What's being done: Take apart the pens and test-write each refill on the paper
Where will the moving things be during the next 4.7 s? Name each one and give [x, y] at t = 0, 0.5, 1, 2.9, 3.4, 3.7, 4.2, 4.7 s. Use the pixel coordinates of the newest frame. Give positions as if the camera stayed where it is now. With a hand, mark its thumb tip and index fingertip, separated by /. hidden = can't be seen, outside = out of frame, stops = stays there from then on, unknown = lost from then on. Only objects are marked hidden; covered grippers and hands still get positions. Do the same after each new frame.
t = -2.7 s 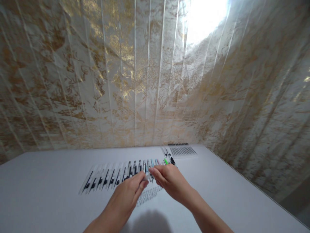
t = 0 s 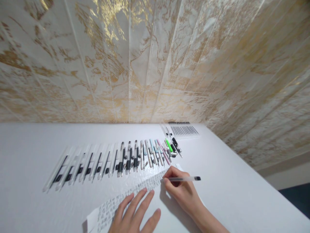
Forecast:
clear pen with black end cap: [182, 179] [183, 179] [186, 179] [199, 126] [195, 129] stops
right hand: [166, 181]/[167, 185] [166, 182]/[168, 187] [168, 180]/[164, 179] [200, 127]/[201, 127] [200, 129]/[201, 128] [204, 131]/[205, 130] stops

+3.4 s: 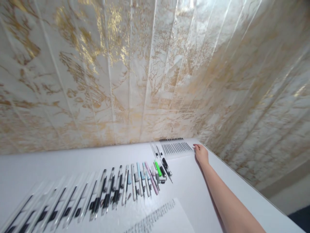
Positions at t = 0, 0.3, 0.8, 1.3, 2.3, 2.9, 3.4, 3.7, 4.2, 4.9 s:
clear pen barrel: [154, 151] [154, 151] [154, 151] [149, 148] [145, 140] [157, 150] [146, 182] [148, 194] [152, 190] [145, 200]
thin black ink refill: hidden hidden hidden [165, 147] [165, 147] [173, 149] hidden hidden hidden hidden
right hand: [192, 145]/[193, 143] [196, 148]/[198, 146] [198, 148]/[198, 149] [198, 148]/[198, 148] [197, 148]/[197, 147] [197, 147]/[197, 147] [147, 190]/[141, 185] [162, 197]/[156, 202] [172, 187]/[167, 191] [160, 201]/[156, 205]

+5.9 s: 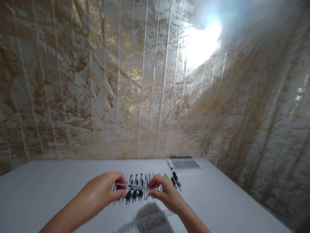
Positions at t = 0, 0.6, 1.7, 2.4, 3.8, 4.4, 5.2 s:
clear pen barrel: [139, 188] [142, 176] [151, 180] [149, 178] [149, 178] [144, 177] [149, 173]
thin black ink refill: [135, 186] [143, 178] [151, 180] [149, 178] [149, 178] [144, 177] [149, 173]
left hand: [123, 193]/[121, 194] [131, 161]/[128, 165] [135, 163]/[134, 166] [134, 164]/[133, 166] [135, 165]/[133, 169] [135, 162]/[133, 167] [137, 163]/[135, 163]
right hand: [149, 194]/[148, 191] [148, 187]/[148, 187] [155, 184]/[152, 183] [156, 183]/[152, 184] [154, 180]/[152, 183] [151, 181]/[146, 186] [157, 174]/[156, 184]

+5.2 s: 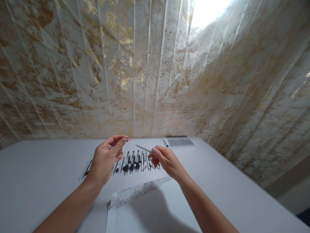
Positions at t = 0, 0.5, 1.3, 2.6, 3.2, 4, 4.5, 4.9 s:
clear pen barrel: [143, 148] [147, 151] [141, 157] [177, 183] stops
thin black ink refill: [143, 148] [147, 151] [141, 157] [175, 184] stops
left hand: [129, 139]/[128, 139] [131, 139]/[130, 142] [131, 141]/[133, 144] [163, 230]/[168, 219] [161, 227]/[168, 219] [156, 226]/[168, 220] [159, 226]/[167, 219] [159, 226]/[167, 220]
right hand: [151, 149]/[151, 158] [148, 153]/[150, 157] [143, 156]/[144, 168] [166, 185]/[169, 189] stops

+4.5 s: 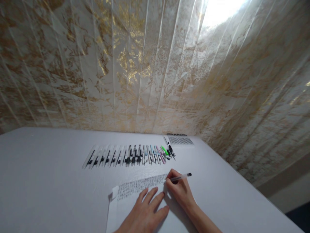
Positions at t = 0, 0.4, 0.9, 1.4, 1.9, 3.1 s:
clear pen barrel: [178, 177] [177, 177] [177, 169] [160, 177] [158, 181] [163, 181]
thin black ink refill: [176, 178] [175, 178] [175, 169] [158, 176] [155, 181] [160, 180]
small black pen end cap: [189, 175] [188, 175] [194, 170] [178, 181] [176, 183] [183, 185]
left hand: [158, 214]/[166, 209] [158, 215]/[166, 210] [139, 161]/[145, 161] [138, 161]/[140, 154] [141, 162]/[145, 155] [139, 159]/[143, 154]
right hand: [168, 180]/[169, 183] [167, 180]/[168, 183] [162, 168]/[162, 169] [150, 177]/[147, 180] [148, 181]/[145, 183] [150, 180]/[145, 179]

